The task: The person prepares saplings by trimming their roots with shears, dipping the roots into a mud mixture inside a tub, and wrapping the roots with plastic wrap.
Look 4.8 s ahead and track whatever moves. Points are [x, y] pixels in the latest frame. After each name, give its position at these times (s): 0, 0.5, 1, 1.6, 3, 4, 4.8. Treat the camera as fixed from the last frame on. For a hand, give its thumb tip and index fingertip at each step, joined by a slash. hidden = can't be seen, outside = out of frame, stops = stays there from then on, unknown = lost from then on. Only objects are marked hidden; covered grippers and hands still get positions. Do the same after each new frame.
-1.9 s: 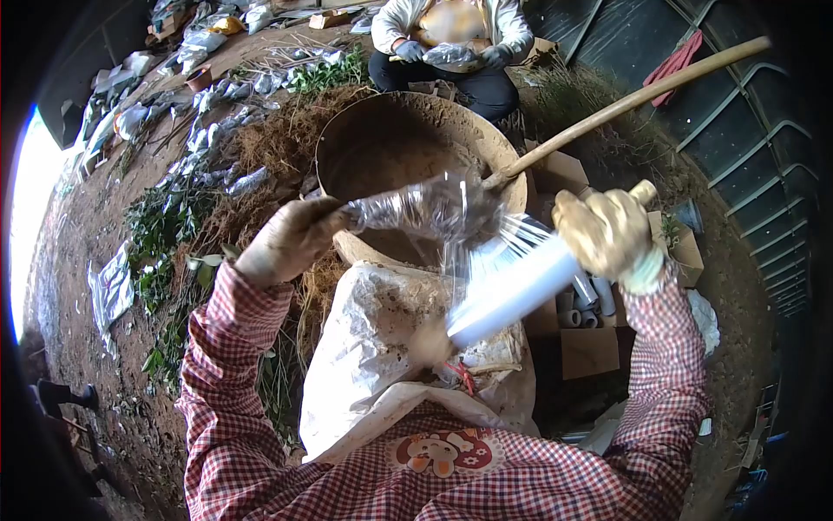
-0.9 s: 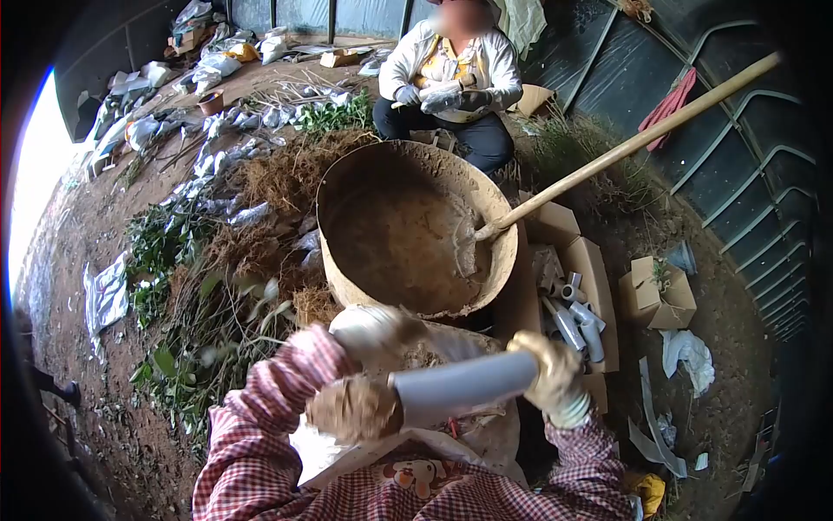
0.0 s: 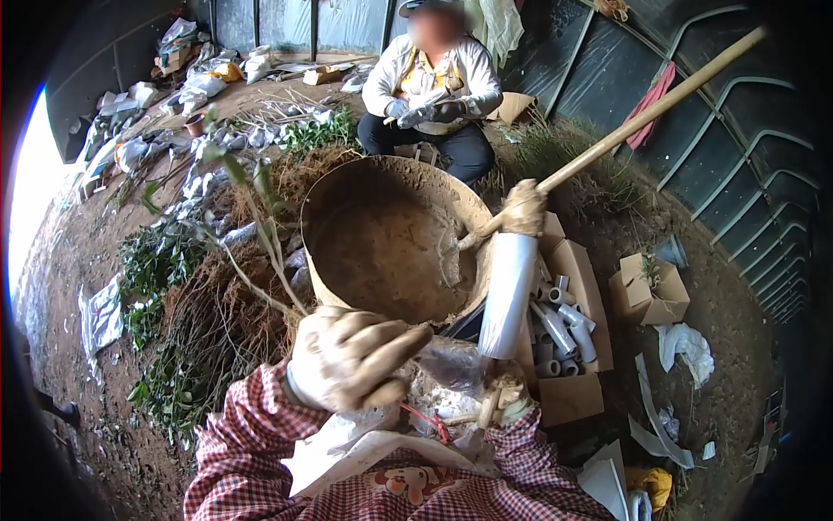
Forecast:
plastic wrap roll on a wooden stick: [508, 294] [500, 332] [521, 331] [423, 358] [512, 280] [547, 327] [511, 340]
leafy sapling with plastic-wrapped roots: [332, 336] [361, 324] [360, 336] [338, 316] [402, 326] hidden hidden
left hand: [421, 387]/[409, 333] [395, 313]/[400, 331] [408, 349]/[404, 353] [369, 342]/[378, 293] [426, 364]/[416, 354] outside [288, 372]/[291, 373]
right hand: [496, 369]/[474, 358] [420, 379]/[431, 355] [454, 391]/[459, 356] [517, 340]/[507, 338] [483, 303]/[476, 289] [528, 363]/[526, 349] [500, 374]/[496, 364]

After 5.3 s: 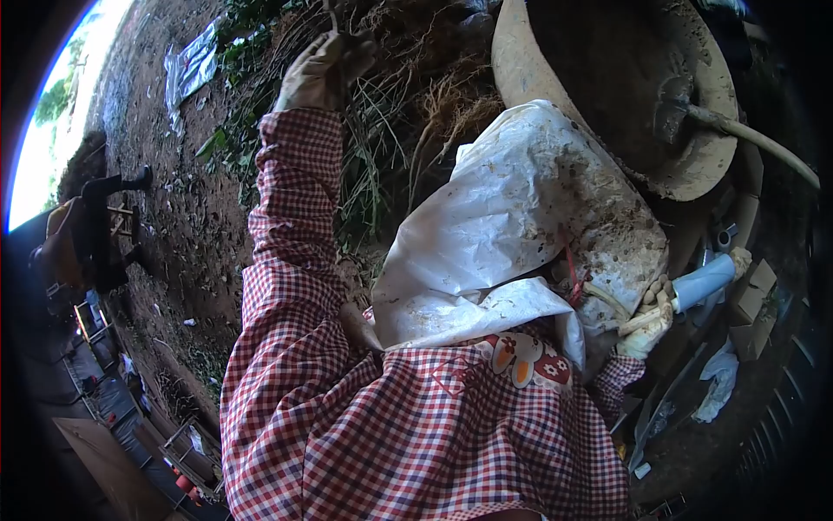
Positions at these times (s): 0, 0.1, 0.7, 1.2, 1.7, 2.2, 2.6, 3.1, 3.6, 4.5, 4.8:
plastic wrap roll on a wooden stick: [702, 283] [702, 284] [700, 289] [700, 291] [692, 263] [606, 238] [607, 251] stops
forked sapling with bushy roots: [337, 46] [310, 38] [262, 18] outside [495, 56] [568, 187] [595, 231] [625, 261] [628, 277] [607, 302] [602, 299]
pruning shears with a red cord: [596, 294] [596, 294] [596, 294] [596, 294] [596, 294] [596, 294] [596, 294] [586, 302] [681, 385] [654, 384] [665, 393]
left hand: [333, 39]/[351, 35] [294, 31]/[318, 21] [254, 18]/[276, 5] [346, 11]/[370, 1] [460, 89]/[471, 63] [542, 196]/[559, 180] [572, 245]/[590, 225] [597, 268]/[633, 259] [600, 278]/[641, 278] [582, 295]/[617, 294] [577, 290]/[611, 292]
right hand: [666, 299]/[666, 280] [665, 299]/[666, 280] [665, 302]/[665, 282] [660, 297]/[666, 283] [662, 309]/[663, 300] [639, 285]/[652, 261] [574, 306]/[593, 281] [581, 314]/[594, 287] [662, 429]/[644, 367] [647, 391]/[637, 357] [653, 399]/[643, 383]

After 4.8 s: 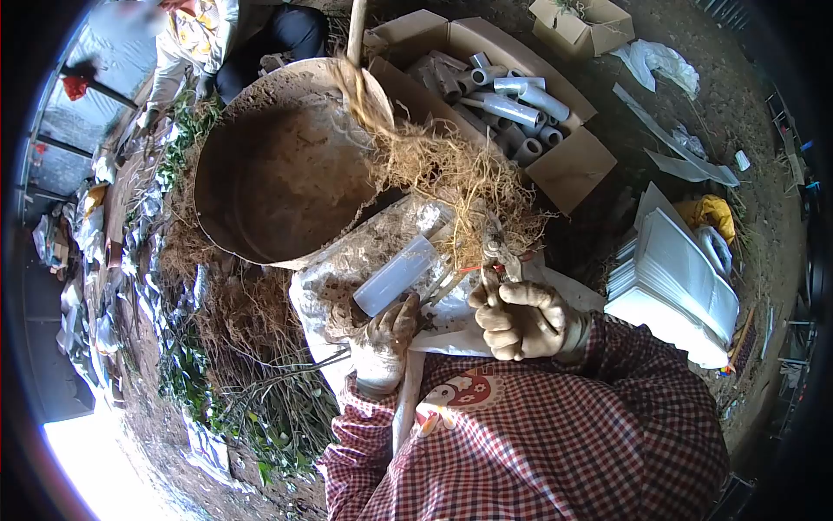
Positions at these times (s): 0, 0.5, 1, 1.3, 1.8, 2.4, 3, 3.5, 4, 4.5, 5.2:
forked sapling with bushy roots: [423, 300] [428, 311] [427, 300] [407, 297] [332, 286] [414, 285] [403, 287] [322, 261] [291, 269] [313, 261] [318, 258]
pruning shears with a red cord: [492, 276] [482, 284] [571, 223] [609, 205] [472, 304] hidden hidden hidden [449, 308] stops
left hand: [406, 323]/[411, 295] [417, 327]/[429, 303] [415, 317]/[430, 291] [394, 309]/[398, 286] [341, 300]/[339, 278] [437, 288]/[443, 255] [402, 311]/[412, 279] [329, 260]/[320, 243] [292, 264]/[290, 257] [317, 266]/[310, 255] [324, 257]/[315, 247]
right hand: [504, 287]/[470, 304] [504, 278]/[457, 287] [593, 214]/[580, 218] [634, 204]/[611, 193] [468, 311]/[447, 279] [554, 226]/[510, 225] [514, 224]/[456, 206] [371, 196]/[350, 205] [449, 255]/[420, 239] [443, 249]/[407, 230] [439, 244]/[406, 221]

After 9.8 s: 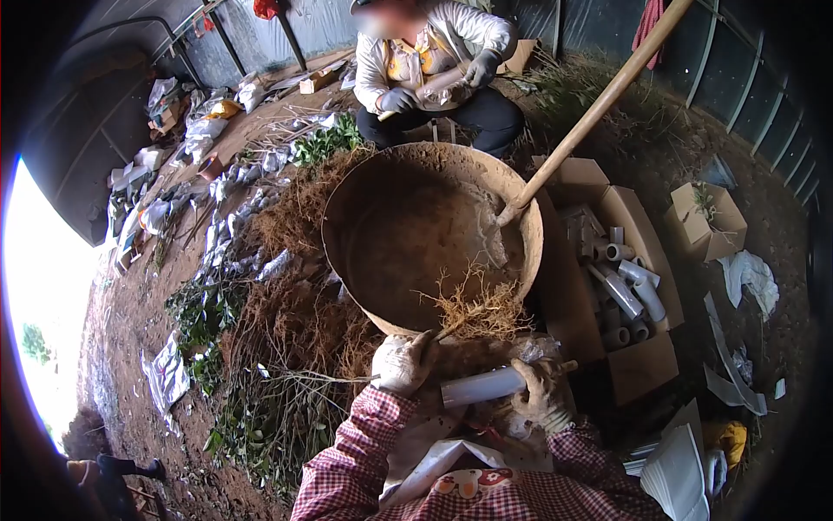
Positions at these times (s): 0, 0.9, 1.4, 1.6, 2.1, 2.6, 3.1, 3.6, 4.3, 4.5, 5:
forked sapling with bushy roots: [427, 343] [429, 341] [429, 341] [430, 342] [356, 281] [386, 266] [429, 276] [361, 272] [428, 282] [408, 283] [407, 277]
left hand: [434, 347]/[429, 334] [434, 346]/[429, 333] [434, 346]/[432, 333] [434, 346]/[432, 333] [395, 276]/[379, 277] [425, 267]/[416, 269] [465, 286]/[466, 281] [398, 273]/[396, 269] [462, 292]/[465, 287] [444, 290]/[443, 283] [436, 290]/[432, 285]

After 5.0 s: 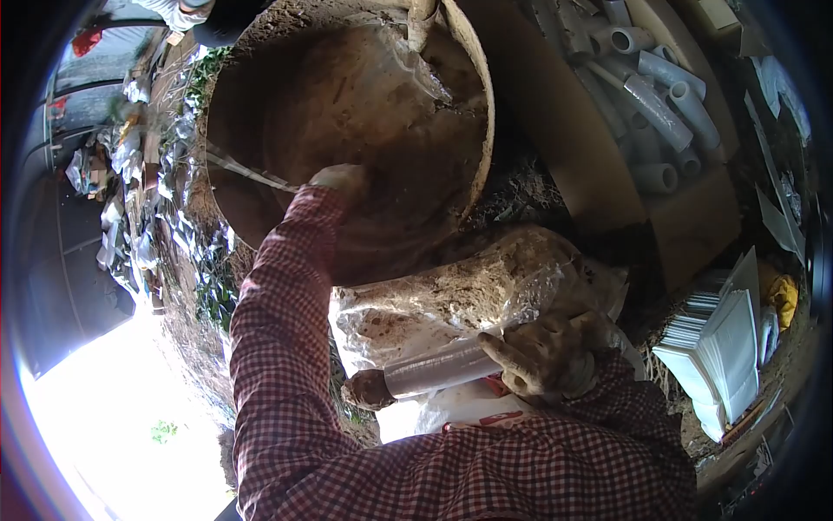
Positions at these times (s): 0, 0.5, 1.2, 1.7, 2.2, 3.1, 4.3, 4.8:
plastic wrap roll on a wooden stick: [442, 369] [441, 370] [315, 307] [228, 301] [195, 271] [392, 188] [170, 170] [339, 404]
forked sapling with bushy roots: [323, 191] [296, 217] [308, 316] [314, 360] [306, 369] [233, 375] [263, 420] [239, 402]
left hand: [367, 186]/[362, 177] [344, 212]/[345, 193] [308, 296]/[307, 280] [320, 355]/[316, 324] [306, 362]/[304, 344] [205, 363]/[200, 336] [274, 417]/[250, 411] [247, 400]/[222, 379]
right hand: [502, 364]/[490, 332] [511, 364]/[490, 340] [424, 374]/[431, 373] [291, 340]/[292, 314] [246, 300]/[221, 244] [469, 165]/[474, 144] [228, 174]/[231, 143] [413, 445]/[383, 424]

